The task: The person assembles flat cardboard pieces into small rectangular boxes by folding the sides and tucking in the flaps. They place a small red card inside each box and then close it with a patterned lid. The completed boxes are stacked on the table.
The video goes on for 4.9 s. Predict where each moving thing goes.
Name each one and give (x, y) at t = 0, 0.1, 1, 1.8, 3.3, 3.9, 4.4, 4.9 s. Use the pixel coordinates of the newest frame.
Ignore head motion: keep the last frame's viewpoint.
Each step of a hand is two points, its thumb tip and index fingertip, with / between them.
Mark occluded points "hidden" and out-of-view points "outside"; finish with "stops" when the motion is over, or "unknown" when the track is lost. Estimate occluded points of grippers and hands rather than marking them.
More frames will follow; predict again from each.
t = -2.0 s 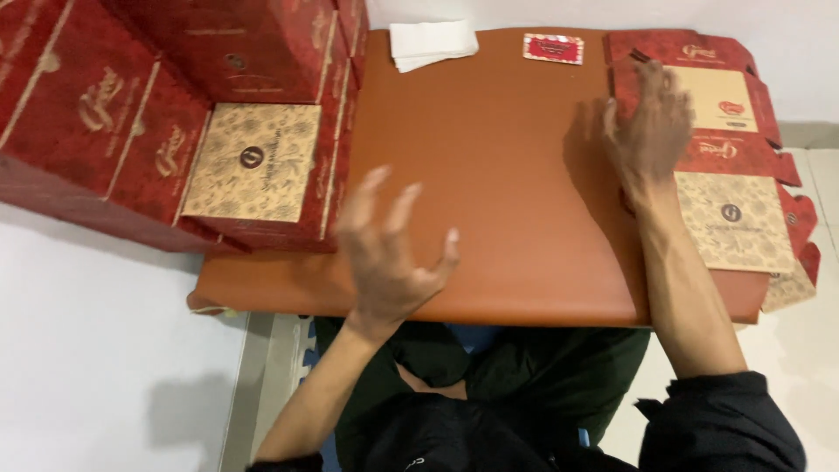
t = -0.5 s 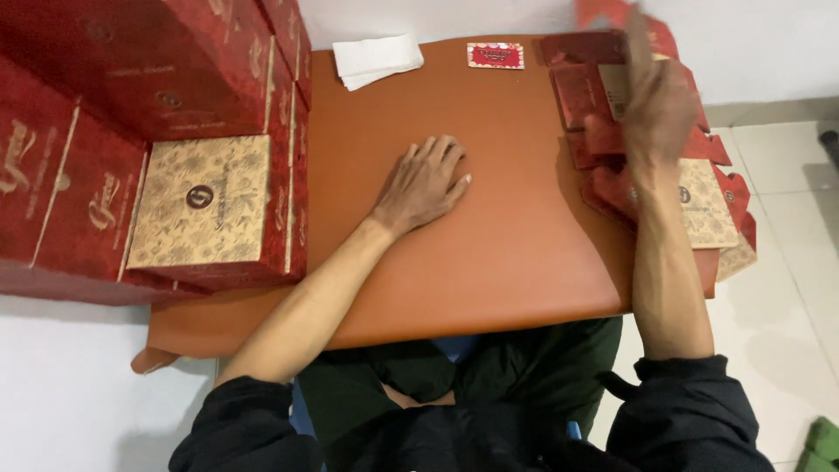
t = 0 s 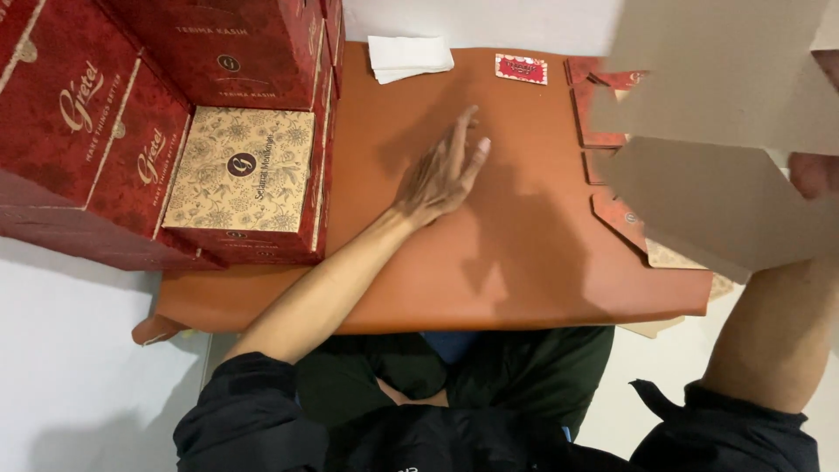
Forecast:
red and tan cardboard box blank: (728, 111) (680, 112) (501, 180) (492, 190) stops
left hand: (484, 149)/(474, 108) (472, 140)/(471, 97) (440, 170)/(423, 108) (448, 165)/(423, 156) (474, 158)/(452, 152) (485, 159)/(455, 186) (459, 265)/(473, 230) (457, 279)/(495, 231)
right hand: (784, 86)/(785, 68) (791, 79)/(763, 72) (551, 153)/(562, 156) (514, 160)/(521, 146) (523, 268)/(526, 241) (526, 270)/(524, 242) (524, 269)/(523, 243) (525, 267)/(517, 239)

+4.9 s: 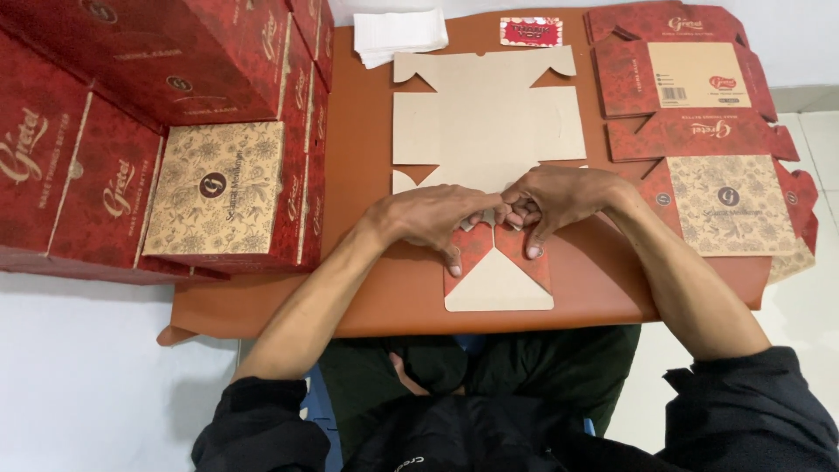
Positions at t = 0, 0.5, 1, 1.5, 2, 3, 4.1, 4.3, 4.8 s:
left hand: (455, 278)/(496, 223) (471, 229)/(431, 225) (465, 272)/(470, 246) (480, 317)/(482, 261) (480, 295)/(467, 260) (503, 250)/(479, 239) (446, 151)/(458, 133) (441, 144)/(439, 135) (440, 120)/(420, 129)
right hand: (532, 261)/(524, 229) (528, 225)/(560, 236) (541, 220)/(559, 223) (493, 169)/(519, 178) (532, 296)/(552, 259) (532, 164)/(561, 167) (527, 180)/(509, 151) (521, 190)/(508, 176) (525, 195)/(514, 186)

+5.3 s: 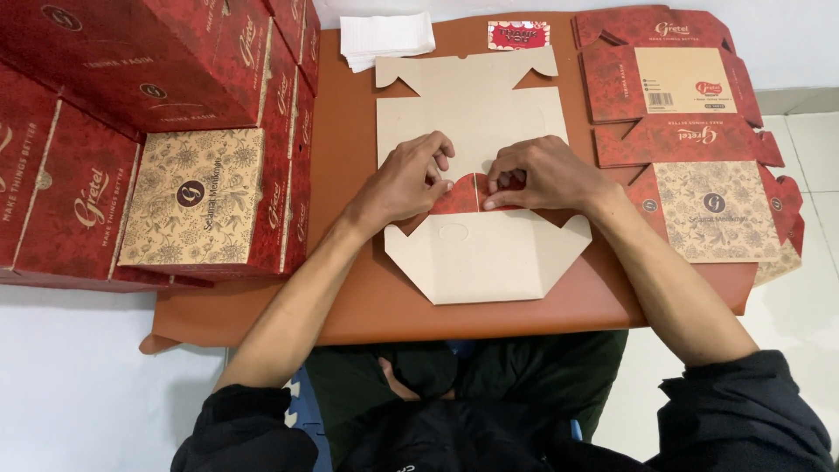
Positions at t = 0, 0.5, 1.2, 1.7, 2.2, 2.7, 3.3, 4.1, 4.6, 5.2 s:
red and tan cardboard box blank: (475, 174) (476, 175) (484, 178) (483, 177) (487, 171) (484, 183) (514, 127) (490, 144) (483, 143) (482, 143)
left hand: (443, 189)/(449, 159) (469, 177)/(480, 156) (409, 202)/(431, 191) (442, 310)/(463, 272) (427, 284)/(468, 269) (462, 252)/(467, 243) (459, 154)/(433, 79) (437, 138)/(434, 112) (479, 378)/(457, 382) (455, 347)/(450, 332)
right hand: (487, 210)/(492, 193) (476, 200)/(488, 177) (535, 180)/(560, 180) (534, 193)/(552, 192) (538, 229)/(538, 215) (696, 257)/(546, 230) (572, 111)/(591, 90) (493, 133)/(495, 100) (481, 146)/(480, 115) (482, 145)/(482, 115)

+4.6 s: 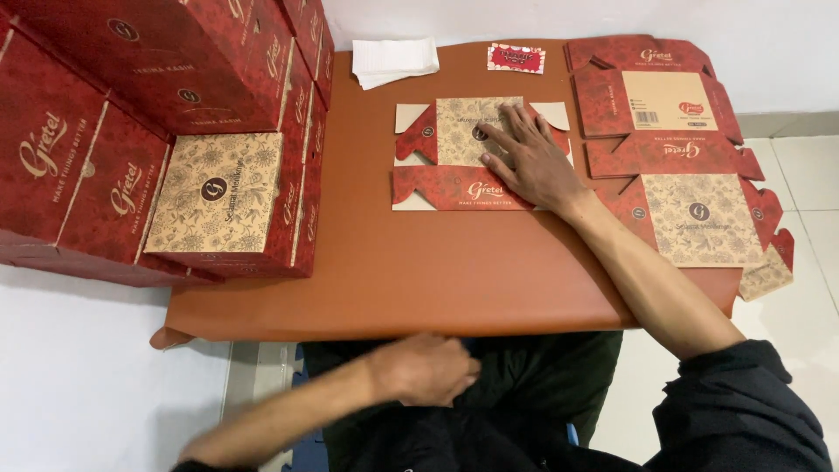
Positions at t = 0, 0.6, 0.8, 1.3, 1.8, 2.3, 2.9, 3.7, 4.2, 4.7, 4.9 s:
red and tan cardboard box blank: (481, 155) (481, 155) (480, 154) (479, 156) (482, 155) (484, 157) (485, 157) (479, 172) (474, 175) (472, 169) (473, 168)
left hand: (478, 380)/(456, 385) (455, 351)/(450, 338) (456, 361)/(452, 346) (463, 427)/(489, 396) (453, 120)/(429, 94) (448, 145)/(443, 105) (483, 167)/(466, 127) (473, 180)/(465, 134) (470, 171)/(459, 132) (469, 166)/(455, 126) (467, 164)/(448, 124)
right hand: (480, 157)/(479, 130) (480, 156)/(480, 129) (480, 158)/(479, 129) (483, 157)/(478, 120) (493, 147)/(511, 99) (489, 155)/(497, 110) (502, 145)/(524, 97) (539, 115)/(535, 88) (560, 89)/(546, 92) (471, 167)/(474, 128) (474, 166)/(476, 129)

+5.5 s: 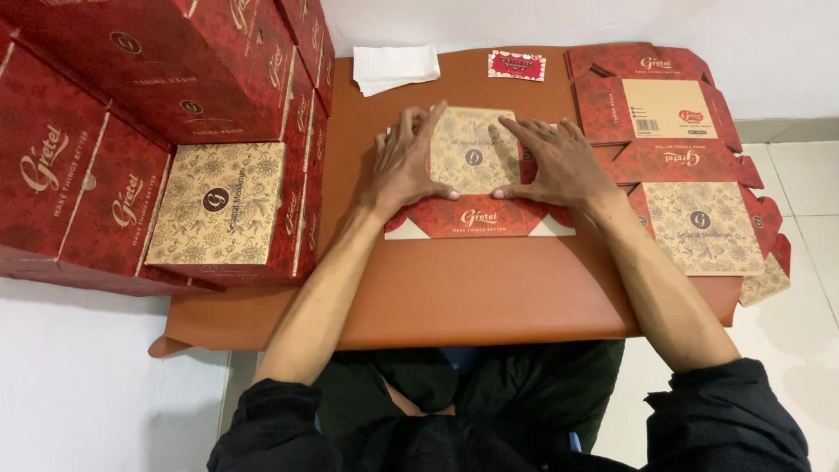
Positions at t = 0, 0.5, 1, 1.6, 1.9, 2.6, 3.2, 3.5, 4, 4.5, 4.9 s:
red and tan cardboard box blank: (477, 176) (477, 151) (475, 165) (476, 176) (475, 176) (469, 234) (457, 196) (458, 187) (471, 187) stops
left hand: (454, 203)/(442, 102) (459, 128)/(433, 77) (461, 165)/(442, 172) (461, 206)/(463, 184) (483, 193)/(486, 158) (438, 243)/(466, 237) (434, 170)/(478, 154) (448, 137)/(476, 118) (456, 242)/(482, 196) (454, 241)/(481, 194) (458, 212)/(462, 194)
right hand: (493, 200)/(500, 116) (511, 144)/(549, 75) (513, 173)/(513, 180) (487, 187)/(490, 179) (492, 175)/(491, 166) (500, 177)/(498, 165) (519, 222)/(548, 210) (517, 228)/(552, 221) (536, 240)/(545, 219) (502, 259)/(496, 244) (461, 245)/(500, 239)

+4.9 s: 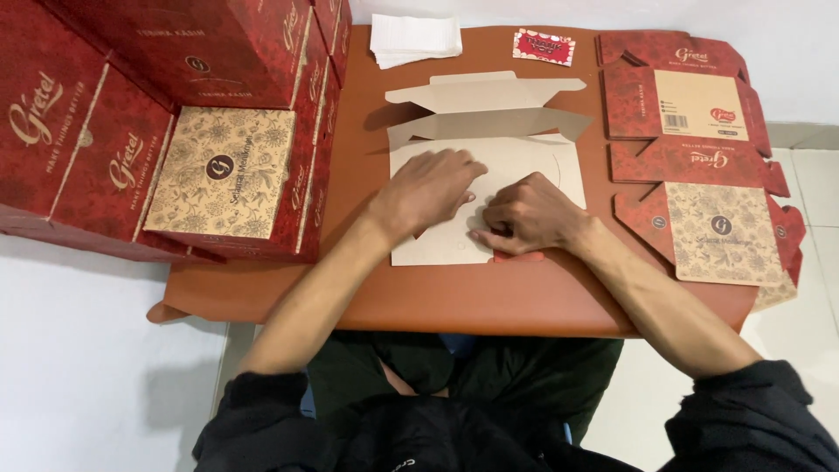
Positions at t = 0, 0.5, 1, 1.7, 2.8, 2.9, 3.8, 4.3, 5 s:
red and tan cardboard box blank: (485, 170) (486, 168) (486, 165) (484, 169) (485, 178) (485, 181) (475, 152) (470, 148) (475, 175)
left hand: (470, 199)/(476, 180) (424, 239)/(404, 203) (496, 278)/(463, 230) (437, 256)/(434, 227) (455, 297)/(464, 244) (452, 292)/(464, 249) (454, 217)/(461, 170) (471, 233)/(470, 190) (486, 281)/(483, 241)
right hand: (472, 234)/(513, 230) (470, 216)/(488, 215) (477, 202)/(481, 203) (544, 233)/(559, 227) (520, 290)/(489, 213) (520, 294)/(490, 218) (493, 189)/(468, 157) (465, 201)/(462, 154) (548, 135)/(554, 157)

